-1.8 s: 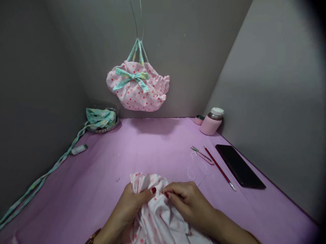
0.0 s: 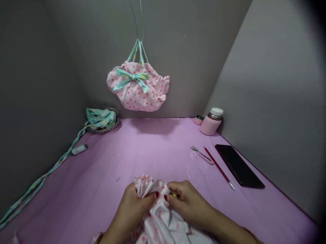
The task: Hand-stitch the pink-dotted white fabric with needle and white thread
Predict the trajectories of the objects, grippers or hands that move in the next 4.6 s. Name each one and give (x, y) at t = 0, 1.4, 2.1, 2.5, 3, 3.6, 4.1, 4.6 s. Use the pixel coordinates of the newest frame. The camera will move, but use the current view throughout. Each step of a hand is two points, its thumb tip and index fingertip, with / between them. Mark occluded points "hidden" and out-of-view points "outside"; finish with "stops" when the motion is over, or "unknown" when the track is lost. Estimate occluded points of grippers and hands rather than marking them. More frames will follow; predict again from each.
needle with white thread: (163, 195) (161, 192) (161, 192) (161, 192) (161, 193) (161, 191) (160, 192) (163, 188)
left hand: (159, 195)/(156, 197) (160, 192)/(162, 189) (158, 191)/(162, 184) (158, 189)/(161, 183) (155, 194)/(153, 197) (156, 191)/(159, 187) (159, 190)/(163, 187) (163, 190)/(164, 185)
right hand: (168, 198)/(172, 205) (162, 194)/(164, 198) (162, 194)/(164, 198) (163, 194)/(164, 197) (167, 196)/(167, 203) (162, 192)/(165, 198) (161, 194)/(162, 198) (163, 185)/(163, 180)

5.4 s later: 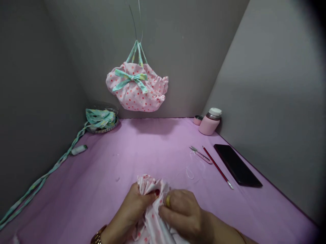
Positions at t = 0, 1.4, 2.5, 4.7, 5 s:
pink-dotted white fabric: (153, 214) (160, 214) (160, 211) (158, 210) (162, 212)
needle with white thread: (162, 203) (222, 197) hidden hidden (174, 179)
left hand: (162, 195)/(159, 192) (156, 185)/(155, 183) (154, 183)/(153, 180) (151, 180)/(152, 179) (154, 187)/(153, 182)
right hand: (164, 222)/(153, 223) (254, 211)/(245, 220) unknown

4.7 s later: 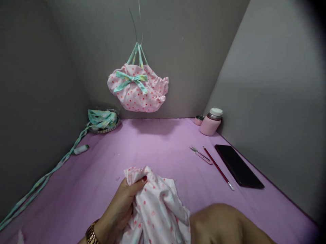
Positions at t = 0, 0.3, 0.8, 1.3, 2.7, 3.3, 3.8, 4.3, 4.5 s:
pink-dotted white fabric: (156, 209) (160, 211) (162, 207) (161, 211) (165, 227) (159, 209) (161, 212) (163, 236) (160, 239)
needle with white thread: hidden (172, 179) (188, 171) (182, 175) (182, 169) (183, 169) (193, 165) (193, 204) (192, 234)
left hand: (150, 180)/(150, 178) (152, 186)/(151, 181) (153, 184)/(154, 176) (151, 185)/(151, 182) (153, 187)/(152, 183) (149, 184)/(151, 179) (152, 183)/(152, 183) (151, 187)/(153, 183) (151, 189)/(153, 185)
right hand: outside (168, 180)/(164, 174) (181, 170)/(185, 177) (177, 175)/(183, 183) (177, 167)/(183, 174) (178, 169)/(184, 176) (193, 160)/(194, 162) unknown

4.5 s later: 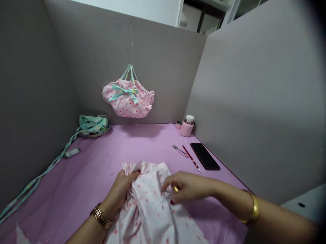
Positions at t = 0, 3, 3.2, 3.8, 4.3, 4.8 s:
pink-dotted white fabric: (150, 206) (152, 207) (159, 225) hidden hidden hidden
needle with white thread: (171, 195) hidden (173, 189) hidden outside hidden
left hand: (142, 174)/(144, 172) (142, 189)/(144, 184) (155, 208)/(156, 197) unknown

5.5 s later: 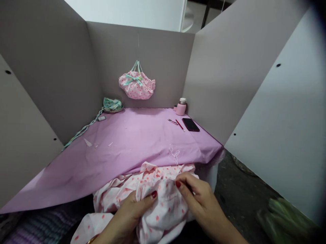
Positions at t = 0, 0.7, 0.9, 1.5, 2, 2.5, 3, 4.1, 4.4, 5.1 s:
pink-dotted white fabric: (155, 202) (154, 205) (153, 207) (152, 204) (152, 207) (151, 208) (152, 211) stops
needle with white thread: (176, 180) (166, 201) (165, 201) (166, 201) (162, 199) (162, 202) (162, 204) (168, 209) (169, 209) (166, 205)
left hand: (161, 195)/(165, 185) (160, 197)/(165, 188) (160, 201)/(164, 191) (160, 201)/(166, 192) (156, 195)/(160, 185) (157, 202)/(162, 190) (159, 206)/(165, 196) (156, 206)/(163, 195) (158, 206)/(165, 195) (158, 202)/(162, 198)
right hand: (177, 184)/(173, 191) (179, 211)/(165, 204) (179, 211)/(165, 205) (174, 208)/(164, 211) (172, 205)/(161, 202) (166, 205)/(162, 208) (167, 206)/(163, 209) (171, 213)/(172, 215) (171, 212)/(171, 217) (169, 207)/(173, 217)

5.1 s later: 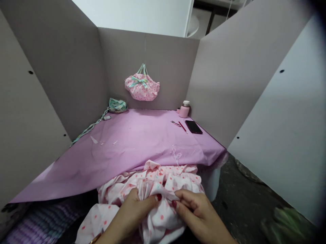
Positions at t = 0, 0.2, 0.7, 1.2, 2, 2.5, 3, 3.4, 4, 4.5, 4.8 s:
pink-dotted white fabric: (156, 206) (156, 207) (156, 205) (156, 206) (156, 207) (155, 194) (155, 191) (157, 189) (157, 204) (158, 208) (157, 204)
left hand: (162, 197)/(165, 194) (163, 198)/(168, 190) (162, 193)/(167, 189) (163, 196)/(169, 192) (163, 198)/(168, 190) (163, 200)/(167, 195) (161, 195)/(163, 190) (163, 195)/(166, 190) (164, 196)/(168, 190) (169, 198)/(173, 191) (164, 193)/(167, 186)
right hand: (172, 202)/(175, 213) (171, 201)/(174, 210) (173, 202)/(173, 207) (174, 204)/(173, 209) (173, 202)/(174, 210) (171, 205)/(176, 212) (170, 200)/(179, 211) (172, 200)/(172, 206) stops

